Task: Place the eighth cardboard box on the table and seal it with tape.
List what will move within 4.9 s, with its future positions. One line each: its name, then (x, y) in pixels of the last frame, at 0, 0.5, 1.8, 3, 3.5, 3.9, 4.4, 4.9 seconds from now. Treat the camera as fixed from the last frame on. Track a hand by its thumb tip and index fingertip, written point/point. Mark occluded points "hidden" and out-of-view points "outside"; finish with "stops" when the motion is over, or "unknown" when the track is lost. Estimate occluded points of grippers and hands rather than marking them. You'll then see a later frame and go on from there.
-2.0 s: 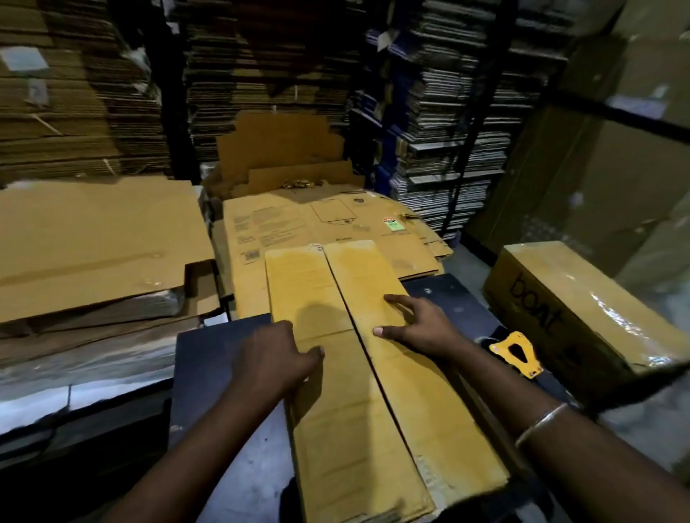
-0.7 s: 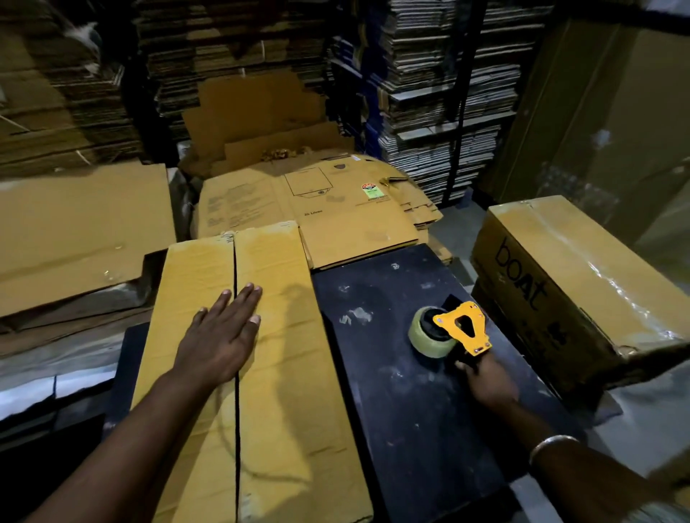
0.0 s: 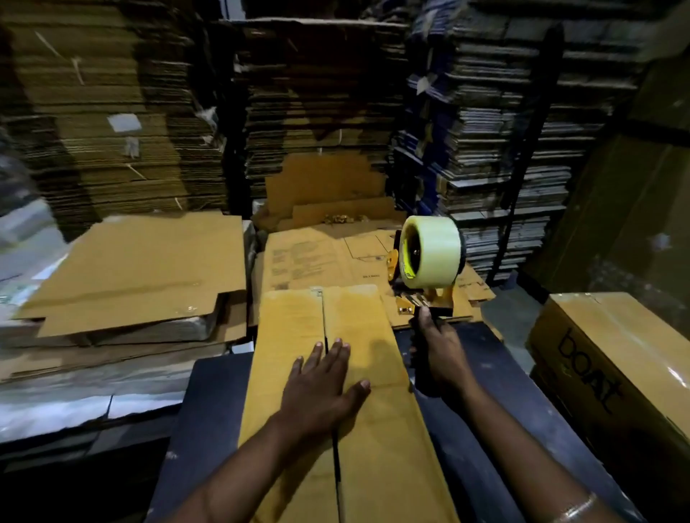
long brown cardboard box: (336, 415) (330, 384) (330, 384) (330, 384) (330, 384) (330, 384) (334, 391) (335, 409)
yellow tape dispenser with clear tape roll: (426, 283) (354, 299) (353, 295) (319, 280) (322, 278) (317, 279) (312, 280) (316, 320)
left hand: (366, 380)/(346, 340) (293, 310)/(311, 333) (319, 313)/(320, 316) (319, 275)/(319, 280) (327, 278)/(322, 284) (323, 274)/(322, 281) (316, 289)/(318, 283) (323, 283)/(326, 277)
right hand: (420, 310)/(414, 333) (370, 320)/(346, 342) (362, 322)/(347, 353) (334, 312)/(319, 340) (336, 308)/(327, 332) (331, 307)/(323, 339) (331, 305)/(323, 333) (338, 347)/(329, 380)

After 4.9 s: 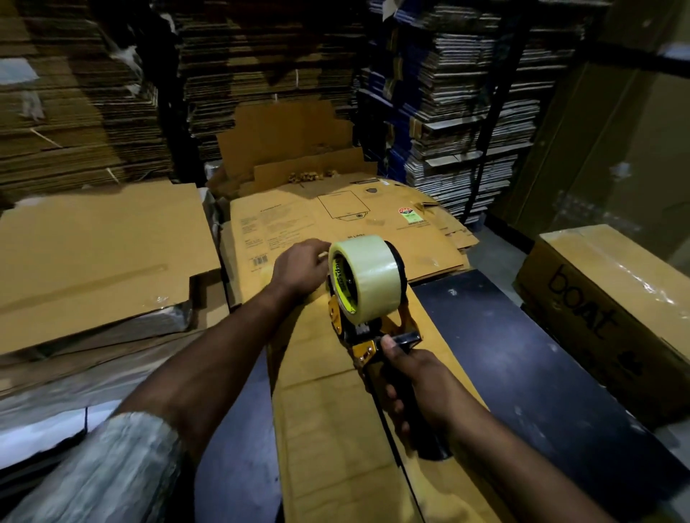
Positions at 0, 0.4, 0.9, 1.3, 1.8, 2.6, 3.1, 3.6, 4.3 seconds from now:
long brown cardboard box: (361, 390) (359, 381) (366, 359) (366, 362) (364, 360) (359, 342) (365, 338) (362, 327) (360, 306)
yellow tape dispenser with clear tape roll: (371, 315) (364, 305) (385, 319) (388, 315) (406, 349) (418, 336) (440, 370) (484, 408) (481, 369)
left hand: (330, 256)/(331, 248) (330, 283)/(339, 266) (333, 264)/(335, 242) (351, 298)/(357, 282) (359, 286)/(353, 261) (360, 303)/(362, 291) (391, 333)/(393, 305) (390, 321)/(400, 289) (416, 317)/(418, 289)
right hand: (383, 336)/(378, 375) (374, 325)/(378, 366) (402, 343)/(409, 382) (405, 335)/(413, 375) (425, 377)/(441, 421) (436, 361)/(453, 415) (461, 402)/(481, 450) (515, 459)/(516, 492) (505, 412)/(511, 440)

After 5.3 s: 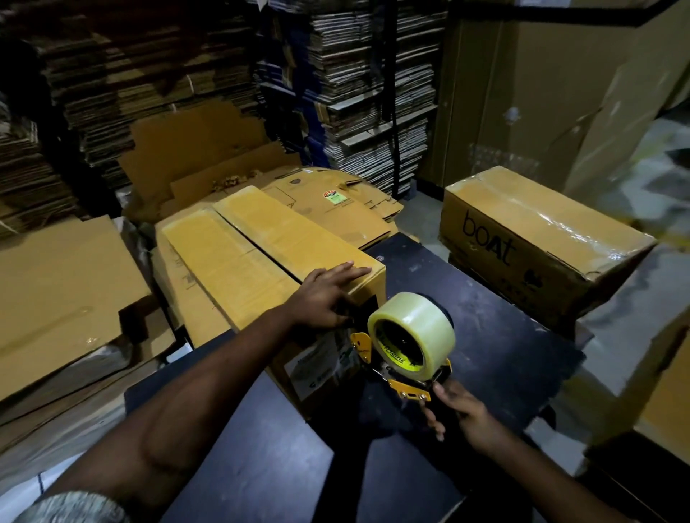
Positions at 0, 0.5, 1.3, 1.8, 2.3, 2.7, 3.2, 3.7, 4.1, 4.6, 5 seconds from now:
long brown cardboard box: (278, 286) (275, 285) (286, 285) (296, 290) (278, 305) (234, 346) (193, 360) (246, 341) (277, 305) (253, 301) (253, 301)
yellow tape dispenser with clear tape roll: (408, 356) (400, 349) (444, 340) (451, 296) (372, 249) (281, 257) (284, 260) (277, 263) (226, 271) (215, 266) (227, 287)
left hand: (352, 318)/(361, 312) (350, 320)/(357, 309) (349, 326)/(384, 286) (337, 321)/(328, 278) (303, 382)/(314, 316) (276, 386)/(276, 346) (250, 352)/(183, 397) (252, 350)/(192, 360) (188, 327)/(202, 326) (209, 320)/(213, 323) (194, 310)/(196, 313)
right hand: (430, 396)/(426, 411) (417, 384)/(414, 399) (454, 375)/(442, 396) (462, 330)/(436, 349) (386, 287)/(373, 313) (297, 291)/(293, 319) (296, 281)/(289, 317) (289, 283)/(285, 324) (240, 292)/(255, 328) (232, 294)/(254, 322) (247, 312)/(268, 336)

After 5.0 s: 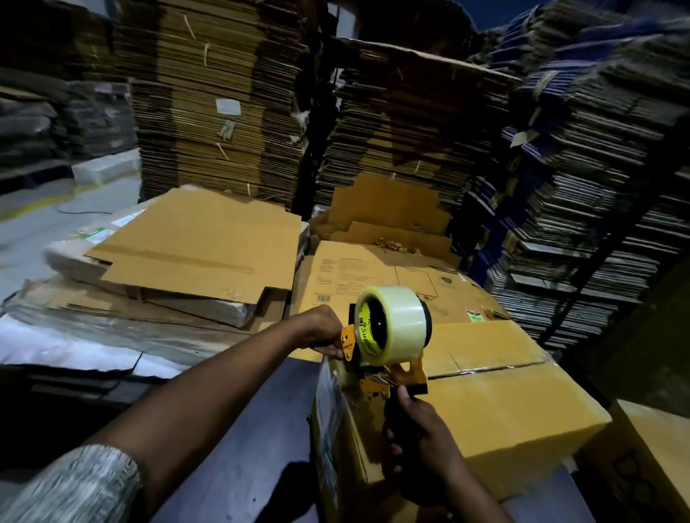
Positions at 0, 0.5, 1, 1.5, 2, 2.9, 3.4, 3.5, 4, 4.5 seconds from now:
long brown cardboard box: (455, 408) (455, 408) (455, 408) (455, 408) (430, 425) (414, 425) (425, 402) stops
yellow tape dispenser with clear tape roll: (388, 354) (385, 380) (386, 385) (384, 386) (375, 397) (393, 513) (400, 494) (400, 492) (404, 470) (403, 462)
left hand: (336, 341)/(341, 348) (331, 322)/(323, 326) (334, 326)/(324, 333) (330, 328)/(325, 315) (337, 331)/(327, 342) (342, 315)/(342, 336) (334, 307)/(330, 304) (350, 327)/(342, 312) (371, 370)/(355, 344) (356, 351)/(351, 331)
right hand: (392, 388)/(389, 420) (389, 419)/(385, 456) (389, 419)/(385, 471) (388, 417)/(381, 460) (390, 433)/(389, 474) outside outside outside outside (407, 520)/outside

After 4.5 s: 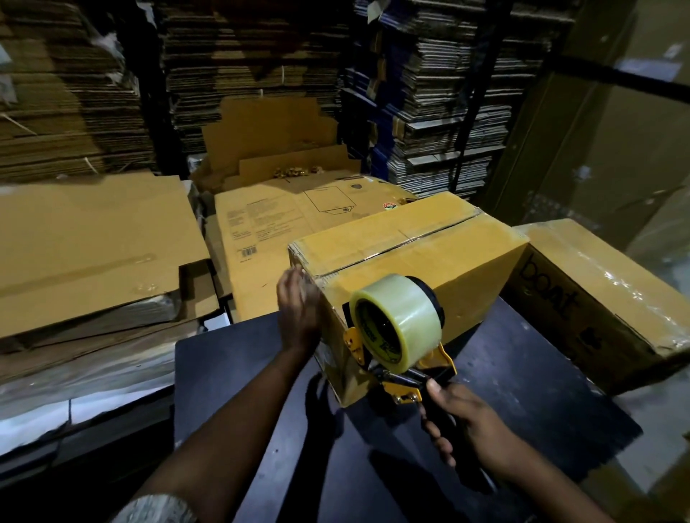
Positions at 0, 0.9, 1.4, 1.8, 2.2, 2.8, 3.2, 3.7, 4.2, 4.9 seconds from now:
long brown cardboard box: (404, 280) (408, 268) (406, 274) (409, 280) (415, 283) (419, 282) (420, 281) (417, 281) stops
yellow tape dispenser with clear tape roll: (399, 349) (396, 337) (397, 373) (401, 385) (412, 402) (407, 402) (407, 388) (409, 378) (450, 383) (477, 317)
left hand: (313, 282)/(297, 267) (338, 289)/(344, 274) (336, 293)/(346, 276) (354, 310)/(372, 304) (360, 324)/(379, 325) (361, 338)/(366, 336) (362, 338)/(368, 336) (358, 339)/(370, 334) (362, 330)/(369, 327) (373, 328)/(376, 276)
right hand: (423, 389)/(420, 419) (422, 376)/(416, 405) (431, 421)/(427, 426) (433, 433)/(433, 437) (437, 457)/(441, 453) (436, 455)/(428, 458) (432, 431)/(425, 445) (433, 422)/(422, 433) (468, 422)/(450, 440) (501, 363)/(469, 375)

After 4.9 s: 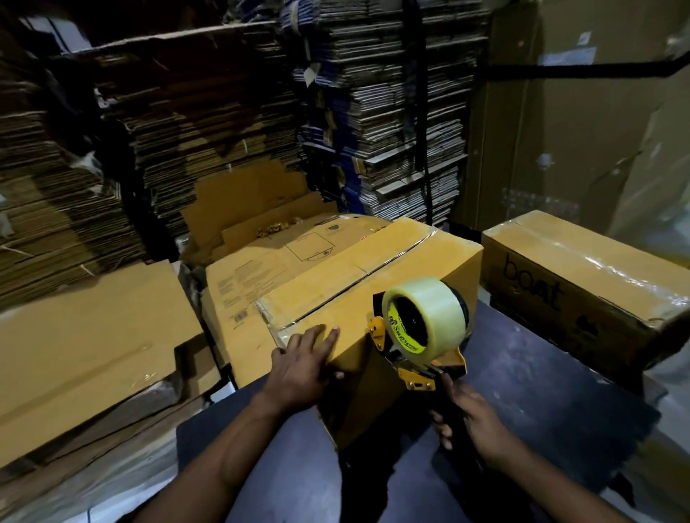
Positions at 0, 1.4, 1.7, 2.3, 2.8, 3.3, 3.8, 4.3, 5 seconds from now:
long brown cardboard box: (372, 318) (346, 403) (338, 406) (325, 393) stops
yellow tape dispenser with clear tape roll: (420, 345) (302, 342) (308, 342) (355, 311) (455, 283) (492, 275) (479, 283) (463, 276) (462, 274)
left hand: (341, 374)/(334, 323) (151, 501)/(176, 468) (134, 504)/(165, 470) (303, 335)/(331, 379) (392, 312)/(405, 314) (403, 277)/(409, 275) (397, 259)/(402, 267) (389, 263)/(387, 267) (394, 262)/(384, 265)
right hand: (441, 389)/(433, 403) (317, 370)/(327, 404) (319, 379)/(324, 402) (377, 340)/(387, 365) (502, 311)/(489, 331) (546, 303)/(512, 329) (494, 307)/(492, 341) (484, 294)/(474, 329) (486, 290)/(474, 327)

